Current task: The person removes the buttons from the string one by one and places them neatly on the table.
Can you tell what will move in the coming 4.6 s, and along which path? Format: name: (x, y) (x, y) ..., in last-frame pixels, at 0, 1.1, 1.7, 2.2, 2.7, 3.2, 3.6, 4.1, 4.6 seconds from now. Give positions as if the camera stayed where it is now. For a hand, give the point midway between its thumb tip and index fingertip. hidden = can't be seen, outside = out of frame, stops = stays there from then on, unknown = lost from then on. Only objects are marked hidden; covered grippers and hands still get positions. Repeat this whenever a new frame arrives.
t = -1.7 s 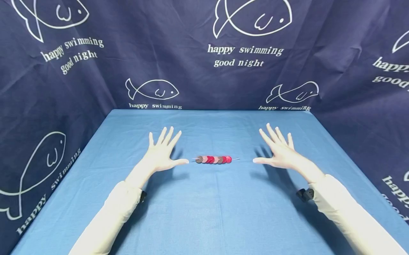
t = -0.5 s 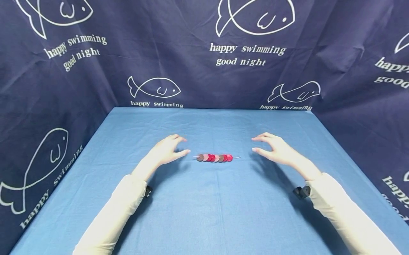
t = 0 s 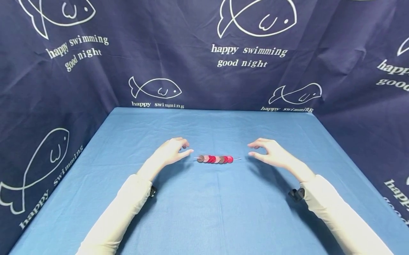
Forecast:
left hand: (194, 150) (197, 157) (198, 159) (199, 161) (198, 161) (199, 161) (198, 160) (196, 159) (195, 158)
right hand: (253, 150) (240, 154) (237, 154) (236, 156) (233, 161) stops

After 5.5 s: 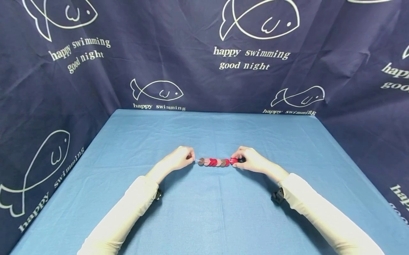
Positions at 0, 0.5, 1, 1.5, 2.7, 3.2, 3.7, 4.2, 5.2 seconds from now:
red button: (234, 161) (234, 162) (237, 161) (239, 161) (245, 160) (246, 161) (248, 160) (249, 161) (252, 161)
right hand: (237, 162) (237, 164) (240, 162) (242, 162) (248, 160) (249, 160) (251, 161) (252, 160) (255, 161)

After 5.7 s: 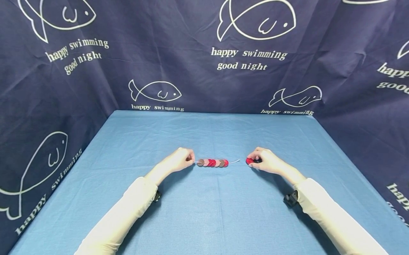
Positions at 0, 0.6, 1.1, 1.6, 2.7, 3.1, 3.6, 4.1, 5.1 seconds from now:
right hand: (253, 162) (253, 161) (252, 161) (252, 158) (241, 156) (236, 157) (230, 159) (228, 161) (226, 166)

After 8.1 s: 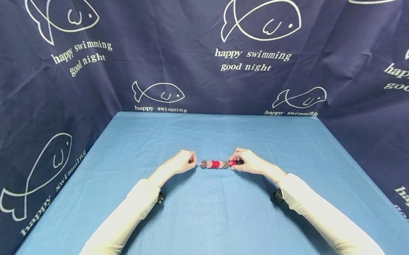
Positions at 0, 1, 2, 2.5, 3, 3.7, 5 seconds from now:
red button: (233, 164) (237, 163) (240, 162) (241, 162) (243, 161) (246, 161) (251, 161)
right hand: (234, 166) (239, 164) (242, 163) (244, 163) (245, 162) (248, 163) (254, 162)

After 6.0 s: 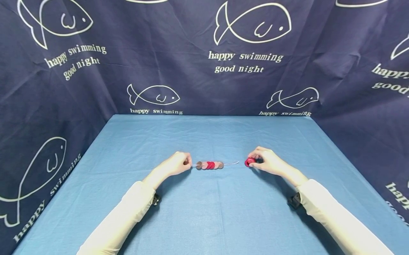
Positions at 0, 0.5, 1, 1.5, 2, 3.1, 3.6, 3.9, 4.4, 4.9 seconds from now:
right hand: (254, 162) (257, 161) (260, 162) (260, 163) (260, 163) (260, 163) (258, 161) (256, 159) (250, 155) (242, 155)

